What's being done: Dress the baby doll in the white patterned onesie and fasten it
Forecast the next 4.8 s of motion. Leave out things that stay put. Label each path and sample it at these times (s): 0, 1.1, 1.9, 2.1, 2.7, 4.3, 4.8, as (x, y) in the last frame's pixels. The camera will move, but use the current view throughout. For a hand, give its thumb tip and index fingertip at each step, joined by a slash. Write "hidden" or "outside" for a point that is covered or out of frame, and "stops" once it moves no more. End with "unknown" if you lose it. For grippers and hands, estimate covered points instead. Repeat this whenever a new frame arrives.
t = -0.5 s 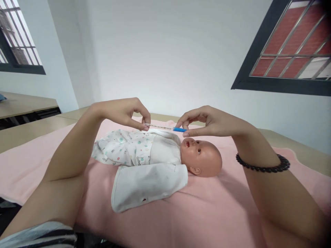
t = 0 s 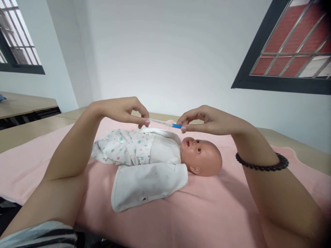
white patterned onesie: (146, 161) (146, 161) (147, 157) (147, 158) (147, 160) (150, 148) (155, 162)
glass thermometer with blue end: (165, 123) (185, 135) hidden hidden hidden hidden hidden
left hand: (150, 125)/(144, 130) (146, 128)/(144, 127) (146, 120)/(146, 121) (144, 119)/(144, 120) (132, 138)/(137, 138) (148, 200)/(141, 182) unknown
right hand: (182, 132)/(177, 130) (192, 138)/(193, 137) (179, 132)/(170, 133) (183, 132)/(173, 131) (189, 149)/(179, 151) unknown

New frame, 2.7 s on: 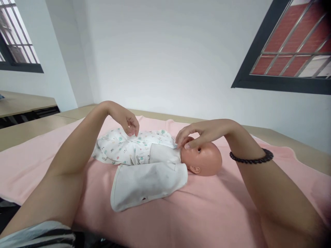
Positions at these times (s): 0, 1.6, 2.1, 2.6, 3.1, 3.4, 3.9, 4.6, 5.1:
white patterned onesie: (146, 161) (149, 148) (154, 162) (151, 161) (147, 160) (148, 159) (148, 159) (150, 161) (151, 160)
left hand: (131, 138)/(136, 138) (147, 200)/(139, 183) unknown

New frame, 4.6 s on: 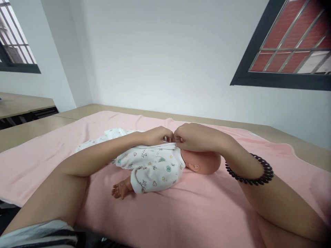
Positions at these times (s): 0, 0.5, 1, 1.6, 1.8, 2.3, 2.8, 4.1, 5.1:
left hand: (173, 147)/(173, 146) (176, 144)/(174, 145) (176, 143)/(174, 145) (173, 145)/(174, 144) (173, 146)/(174, 145) (171, 149)/(173, 145) (157, 141)/(160, 143) (155, 141)/(153, 140) (157, 141)/(157, 140)
right hand: (184, 143)/(189, 145) (181, 142)/(186, 145) (180, 143)/(185, 144) (180, 142)/(185, 145) (181, 141)/(184, 145) (181, 143)/(184, 148) (175, 141)/(175, 144) (169, 140)/(175, 142) (172, 138)/(178, 141)

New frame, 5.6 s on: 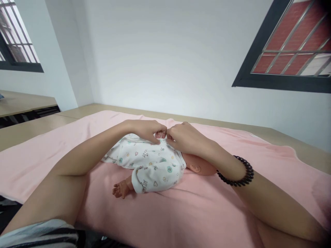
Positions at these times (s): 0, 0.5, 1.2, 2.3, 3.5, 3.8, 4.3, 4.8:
left hand: (159, 143)/(160, 140) (157, 143)/(156, 141) (146, 142)/(148, 138) (144, 140)/(146, 141) (139, 139)/(141, 136) (141, 136)/(143, 136) stops
right hand: (173, 138)/(177, 141) (172, 139)/(177, 143) (163, 141)/(161, 141) unknown

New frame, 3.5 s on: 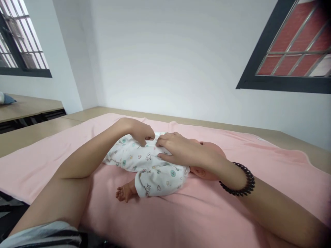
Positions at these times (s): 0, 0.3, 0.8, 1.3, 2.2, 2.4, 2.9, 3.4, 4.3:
left hand: (143, 143)/(145, 140) (145, 141)/(147, 141) (147, 142)/(147, 139) (147, 140)/(147, 140) (140, 144)/(136, 138) (135, 143)/(133, 137) (133, 142)/(132, 140) (131, 140)/(131, 138) (130, 136)/(128, 129)
right hand: (159, 155)/(161, 154) (160, 156)/(162, 154) (162, 154)/(165, 154) (162, 154)/(165, 155) (169, 155)/(163, 152) (176, 151)/(169, 148) (185, 148)/(184, 151) (184, 145)/(187, 147) (186, 142)/(188, 145)

